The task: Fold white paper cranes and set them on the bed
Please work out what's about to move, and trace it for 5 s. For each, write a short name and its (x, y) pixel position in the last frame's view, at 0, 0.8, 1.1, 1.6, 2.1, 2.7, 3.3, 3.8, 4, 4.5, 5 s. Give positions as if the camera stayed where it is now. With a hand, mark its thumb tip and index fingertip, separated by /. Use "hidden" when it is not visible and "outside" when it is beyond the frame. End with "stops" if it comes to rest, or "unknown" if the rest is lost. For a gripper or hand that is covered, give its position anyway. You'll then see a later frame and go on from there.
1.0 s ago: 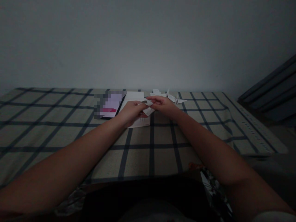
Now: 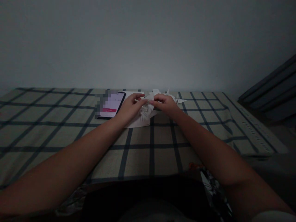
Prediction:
partly folded white paper: (148, 107) (147, 111) (147, 112) (147, 113) (146, 113) (146, 114) (148, 109) (149, 104) stops
left hand: (148, 100)/(147, 98) (150, 101)/(148, 100) (151, 100)/(149, 101) (150, 100)/(148, 101) (150, 100)/(147, 101) (149, 100)/(147, 100) (148, 99)/(149, 98) (149, 103)/(150, 98) (149, 99)/(149, 101) (149, 102)/(148, 104) (151, 101)/(149, 106)
right hand: (149, 102)/(151, 105) (147, 103)/(148, 106) (147, 104)/(148, 107) (147, 104)/(147, 108) (147, 105)/(147, 108) (147, 105)/(147, 108) (151, 100)/(151, 103) (151, 100)/(149, 99) (150, 100)/(149, 99) (150, 100)/(152, 103) (150, 101)/(152, 104)

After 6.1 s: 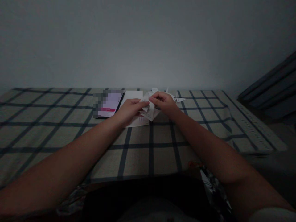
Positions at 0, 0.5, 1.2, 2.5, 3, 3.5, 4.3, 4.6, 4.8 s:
partly folded white paper: (150, 107) (149, 106) (147, 104) stops
left hand: (151, 103)/(148, 107) (149, 103)/(148, 104) (148, 104)/(148, 99) (147, 99)/(145, 103) (149, 103)/(147, 101) (148, 102)/(146, 103) (149, 102)/(146, 104) (149, 103)/(147, 102) (149, 103)/(147, 101)

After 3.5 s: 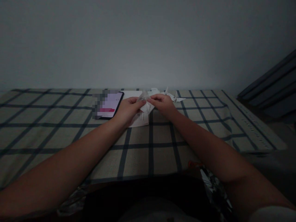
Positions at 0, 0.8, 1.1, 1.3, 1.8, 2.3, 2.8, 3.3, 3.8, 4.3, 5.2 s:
left hand: (148, 102)/(145, 103) (148, 102)/(146, 104) (149, 103)/(146, 102) (149, 103)/(146, 101) (146, 102)/(140, 91) (145, 100)/(135, 88) (145, 99)/(133, 85) (144, 99)/(132, 86) (144, 97)/(132, 86) (143, 97)/(131, 86) (146, 104)/(141, 95)
right hand: (146, 100)/(147, 102) (147, 100)/(148, 102) (147, 100)/(150, 102) (147, 99)/(149, 99) (146, 101)/(147, 96) (144, 101)/(151, 106) (143, 102)/(149, 107) (142, 103)/(148, 108) (142, 104)/(146, 109) (142, 105)/(144, 111) (146, 100)/(149, 97)

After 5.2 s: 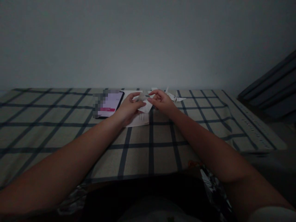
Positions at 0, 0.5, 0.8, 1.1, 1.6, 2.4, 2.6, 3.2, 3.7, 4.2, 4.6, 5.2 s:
partly folded white paper: (145, 104) (146, 104) (146, 104) (146, 105) (146, 107) (146, 110) (146, 110) (145, 112) (145, 112) (147, 105) (145, 103) (145, 103)
left hand: (146, 104)/(141, 94) (148, 104)/(144, 101) (150, 102)/(147, 101) (149, 100)/(146, 102) (149, 100)/(146, 103) (148, 98)/(144, 101) (148, 99)/(143, 101) (149, 100)/(145, 102) (148, 98)/(145, 99) (150, 101)/(148, 97) (146, 101)/(144, 97) (147, 101)/(142, 101)
right hand: (147, 99)/(149, 97) (147, 101)/(146, 101) (148, 101)/(148, 103) (147, 103)/(148, 105) (147, 103)/(147, 105) (146, 105)/(148, 108) (146, 105)/(148, 108) (145, 105)/(148, 107) (145, 105)/(146, 108) (148, 99)/(149, 101) stops

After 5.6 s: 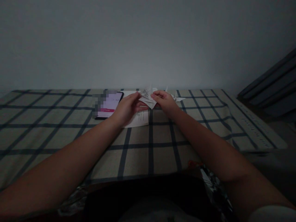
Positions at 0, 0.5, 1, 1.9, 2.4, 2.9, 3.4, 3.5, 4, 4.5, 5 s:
partly folded white paper: (148, 99) (148, 102) (148, 103) (148, 108) (148, 109) (149, 110) (149, 109) (149, 109) (148, 105) stops
left hand: (142, 92)/(145, 96) (148, 99)/(147, 100) (147, 100)/(145, 101) (147, 103)/(147, 104) (148, 104)/(148, 105) (149, 104)/(148, 107) (149, 104)/(148, 107) (149, 102)/(148, 106) (149, 101)/(147, 104) (148, 100)/(145, 101) (148, 100)/(147, 101)
right hand: (149, 95)/(151, 97) (150, 97)/(153, 98) (148, 100)/(151, 99) (147, 100)/(152, 104) (148, 99)/(152, 104) (148, 97)/(152, 103) (150, 94)/(149, 99) (149, 96)/(150, 100) (146, 99)/(151, 102) stops

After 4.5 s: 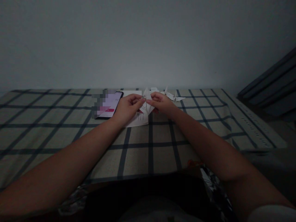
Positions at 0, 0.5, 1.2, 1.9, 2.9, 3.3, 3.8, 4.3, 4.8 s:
left hand: (148, 100)/(145, 100) (148, 99)/(147, 100) (149, 103)/(148, 94) (150, 104)/(146, 91) (151, 107)/(147, 91) (152, 107)/(147, 92) (152, 108)/(145, 91) stops
right hand: (145, 101)/(148, 102) (147, 101)/(149, 101) (147, 100)/(149, 100) (147, 99)/(152, 101) (148, 99)/(152, 100) (150, 96)/(154, 99) stops

